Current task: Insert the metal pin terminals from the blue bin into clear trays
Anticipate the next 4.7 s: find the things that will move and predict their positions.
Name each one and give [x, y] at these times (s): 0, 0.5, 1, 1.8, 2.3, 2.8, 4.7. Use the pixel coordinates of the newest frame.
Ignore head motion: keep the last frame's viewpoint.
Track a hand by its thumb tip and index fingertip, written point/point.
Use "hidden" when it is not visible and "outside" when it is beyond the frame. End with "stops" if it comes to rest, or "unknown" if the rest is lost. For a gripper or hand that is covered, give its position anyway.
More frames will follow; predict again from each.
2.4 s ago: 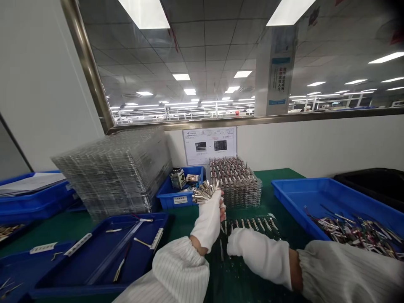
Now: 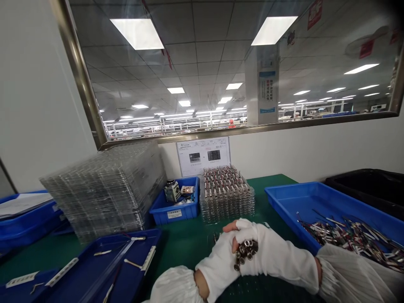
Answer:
bundle of metal pin terminals: [246, 251] [235, 222] [233, 226] [236, 231] [228, 222] [222, 214] [241, 234]
left hand: [255, 242]/[248, 250] [246, 224]/[246, 235] unknown
right hand: [236, 248]/[225, 232] [242, 234]/[239, 216] [243, 221]/[240, 211] [245, 226]/[242, 221] [261, 206]/[258, 202] [238, 257]/[235, 252] [241, 250]/[236, 214]

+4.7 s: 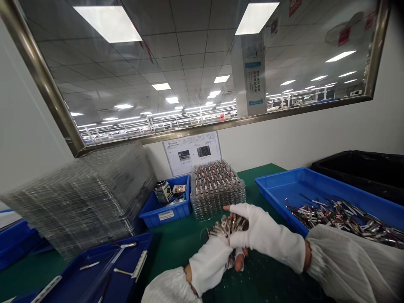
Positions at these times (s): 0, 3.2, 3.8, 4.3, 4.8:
bundle of metal pin terminals: [230, 229] [215, 222] [216, 222] [216, 220] [219, 224]
single wired metal pin terminal: hidden [268, 266] [269, 269] [273, 222] hidden
left hand: [245, 237]/[246, 238] [230, 218]/[234, 224] [230, 217]/[234, 224] [230, 216]/[231, 223] [233, 219]/[240, 228]
right hand: [230, 245]/[224, 209] [261, 237]/[261, 239] [260, 249]/[261, 249] [269, 208]/[269, 211] [251, 219]/[249, 206]

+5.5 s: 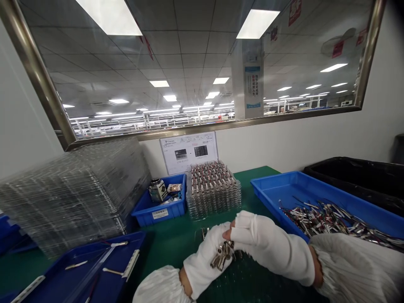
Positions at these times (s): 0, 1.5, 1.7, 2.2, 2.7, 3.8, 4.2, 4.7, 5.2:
bundle of metal pin terminals: [223, 253] [205, 212] [208, 210] [222, 219] [226, 220] [209, 215] [210, 211] [210, 207] [213, 208]
left hand: [242, 245]/[239, 235] [213, 208]/[208, 215] [216, 205]/[210, 213] [230, 219]/[232, 223] [230, 221]/[234, 228] [221, 215]/[214, 220] [216, 217]/[218, 214] [216, 211]/[217, 215] [214, 204]/[221, 218]
right hand: [234, 242]/[223, 239] [224, 291]/[216, 299] [223, 236]/[218, 224] [228, 215]/[226, 205] [231, 219]/[228, 215] unknown

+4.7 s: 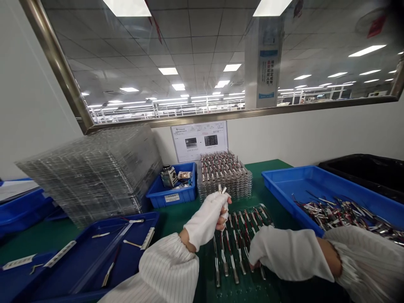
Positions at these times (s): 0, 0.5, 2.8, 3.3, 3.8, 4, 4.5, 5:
left hand: [228, 197]/[229, 201] [227, 191]/[234, 204] [251, 249]/[269, 258] [265, 255]/[275, 236] [273, 254]/[282, 233] [270, 230]/[272, 209] [352, 240]/[320, 187] unknown
right hand: [254, 262]/[253, 266] [240, 272]/[224, 269] unknown

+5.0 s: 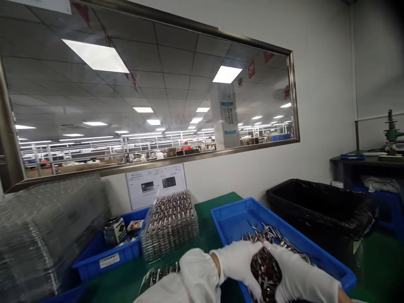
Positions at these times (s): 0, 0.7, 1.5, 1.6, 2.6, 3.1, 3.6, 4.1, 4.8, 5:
bundle of metal pin terminals: [265, 268] [268, 246] [267, 246] [266, 243] [243, 230] [249, 229] [256, 222] [237, 209] [271, 227] [274, 231]
right hand: [275, 288]/[261, 240] [278, 261]/[268, 237] [280, 250]/[267, 247] [288, 257]/[272, 234] [257, 253]/[253, 249] [254, 224]/[254, 215] [263, 221]/[256, 221] [264, 224]/[264, 214] unknown

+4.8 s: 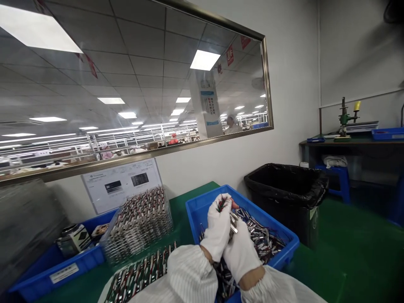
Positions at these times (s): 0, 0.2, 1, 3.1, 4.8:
bundle of metal pin terminals: [229, 215] [232, 218] [231, 227] [231, 221] [229, 222]
left hand: [232, 203]/[234, 206] [234, 204]/[232, 200] [233, 207]/[238, 203] [203, 189]/[210, 191] [231, 206]/[236, 206]

